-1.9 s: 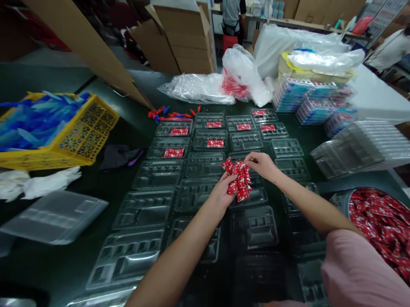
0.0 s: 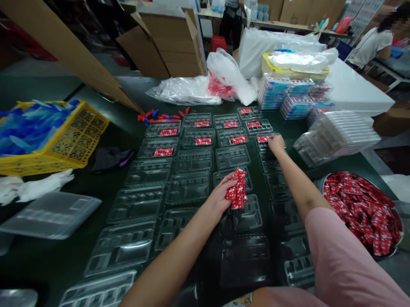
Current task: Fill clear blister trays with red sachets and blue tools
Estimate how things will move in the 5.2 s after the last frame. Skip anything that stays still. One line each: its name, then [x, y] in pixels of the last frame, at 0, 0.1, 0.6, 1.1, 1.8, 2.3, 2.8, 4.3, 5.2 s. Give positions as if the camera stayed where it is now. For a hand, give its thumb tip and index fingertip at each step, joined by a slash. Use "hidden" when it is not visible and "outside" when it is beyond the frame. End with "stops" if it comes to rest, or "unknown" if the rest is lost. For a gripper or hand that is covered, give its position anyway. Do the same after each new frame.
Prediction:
bunch of red sachets: [236, 188] [237, 188] [246, 193] [261, 211] [250, 207] [258, 215] [252, 219] [259, 224] [259, 268]
left hand: [238, 183]/[235, 174] [238, 182]/[236, 174] [248, 187]/[245, 178] [261, 204]/[256, 192] [247, 199]/[241, 188] [256, 210]/[251, 200] [251, 212]/[246, 202] [257, 216]/[255, 215] [261, 252]/[259, 237]
right hand: [268, 139]/[268, 139] [266, 140]/[266, 140] [257, 168]/[255, 170] [272, 163]/[269, 162] [262, 173]/[261, 173] [265, 199]/[257, 193] [279, 176]/[275, 176] [294, 205]/[290, 206] [309, 249]/[302, 246]

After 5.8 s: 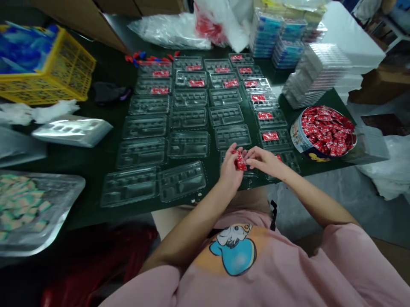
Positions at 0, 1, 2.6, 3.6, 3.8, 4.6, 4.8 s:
bunch of red sachets: hidden hidden hidden [346, 119] [355, 115] [226, 136] [193, 141]
left hand: [238, 154]/[234, 144] [235, 140]/[237, 136] [178, 186]/[176, 177] [227, 162]/[231, 149] [272, 144]/[276, 135] [228, 134]/[221, 121] [198, 138]/[191, 128]
right hand: [248, 162]/[250, 158] [241, 174]/[238, 175] [314, 143]/[318, 130] [341, 124]/[339, 118] [348, 118]/[350, 112] [226, 131]/[217, 125] [188, 137]/[180, 135]

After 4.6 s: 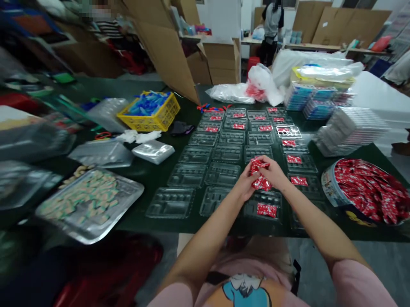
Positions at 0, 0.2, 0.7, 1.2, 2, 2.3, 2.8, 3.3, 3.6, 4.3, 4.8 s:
bunch of red sachets: [259, 174] [232, 173] [211, 181] [197, 176] [196, 188] [200, 186] [207, 182] [191, 180] [197, 176] [191, 171] [208, 163]
left hand: [262, 173]/[257, 160] [237, 172]/[232, 162] [213, 181]/[212, 175] [200, 176]/[198, 168] [198, 187]/[196, 178] [201, 185]/[199, 177] [207, 182]/[203, 178] [192, 180]/[188, 174] [199, 175]/[193, 170] [196, 171]/[190, 169] [211, 162]/[207, 159]
right hand: [260, 169]/[254, 163] [229, 170]/[224, 167] [206, 160]/[202, 163] [204, 177]/[209, 181] [232, 208]/[227, 207] [227, 205]/[227, 207] [215, 176]/[218, 176] [228, 179]/[225, 178] [215, 176]/[216, 176] [233, 155]/[232, 154] [212, 154]/[214, 157]

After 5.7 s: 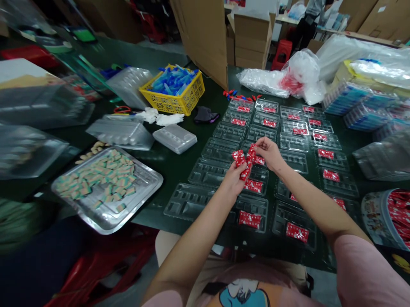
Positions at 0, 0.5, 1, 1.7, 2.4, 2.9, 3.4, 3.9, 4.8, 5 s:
bunch of red sachets: [243, 163] [241, 165] [233, 161] [233, 162] [201, 159] [212, 164] [193, 178] hidden hidden hidden
red sachet: [252, 153] [250, 158] [263, 137] [265, 140] stops
red sachet: hidden hidden hidden hidden hidden hidden hidden [207, 172] [215, 172] [217, 172]
left hand: [249, 164]/[243, 161] [247, 165]/[241, 160] [240, 160]/[235, 158] [238, 160]/[234, 155] [202, 156]/[201, 154] [214, 158]/[214, 156] [191, 179]/[190, 165] [202, 172]/[199, 167] unknown
right hand: [253, 149]/[256, 147] [253, 157]/[252, 152] [270, 136]/[268, 136] [232, 150]/[231, 148] [238, 131]/[236, 130] [213, 145]/[211, 143] [230, 150]/[227, 150] [227, 153]/[228, 154] outside [408, 221]/outside

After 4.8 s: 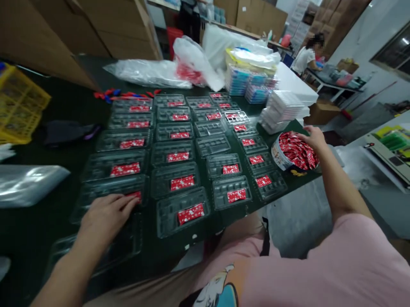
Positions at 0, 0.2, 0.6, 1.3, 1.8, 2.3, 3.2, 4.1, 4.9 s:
bunch of red sachets: hidden hidden hidden [316, 139] [223, 167] [113, 232] outside outside [136, 268]
red sachet: hidden hidden hidden hidden hidden hidden [105, 241] [106, 257] [106, 257]
right hand: [298, 135]/[302, 129] [291, 152]/[291, 136] [292, 146]/[285, 141] [306, 141]/[306, 139] [219, 175]/[216, 171] [116, 227]/[105, 227] [121, 232]/[106, 236] [149, 266]/[150, 243] [148, 293]/[133, 274]

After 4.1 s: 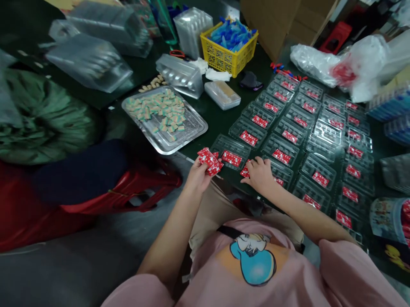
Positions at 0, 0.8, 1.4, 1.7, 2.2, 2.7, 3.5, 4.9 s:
bunch of red sachets: [209, 161] [249, 175] [329, 182] [339, 168] [317, 152] [323, 148] [317, 146] hidden
red sachet: hidden hidden hidden hidden hidden hidden [329, 131] [332, 139]
left hand: [213, 160]/[207, 149] [256, 179]/[251, 167] [335, 192]/[335, 183] [344, 170]/[345, 165] [321, 151]/[317, 146] [331, 152]/[326, 147] [319, 139]/[318, 136] [293, 170]/[288, 162]
right hand: [240, 179]/[247, 169] [247, 194]/[246, 176] [324, 196]/[325, 182] [336, 179]/[334, 168] [331, 149]/[327, 148] [327, 146]/[325, 146] [330, 131]/[327, 127] [394, 199]/[387, 183]

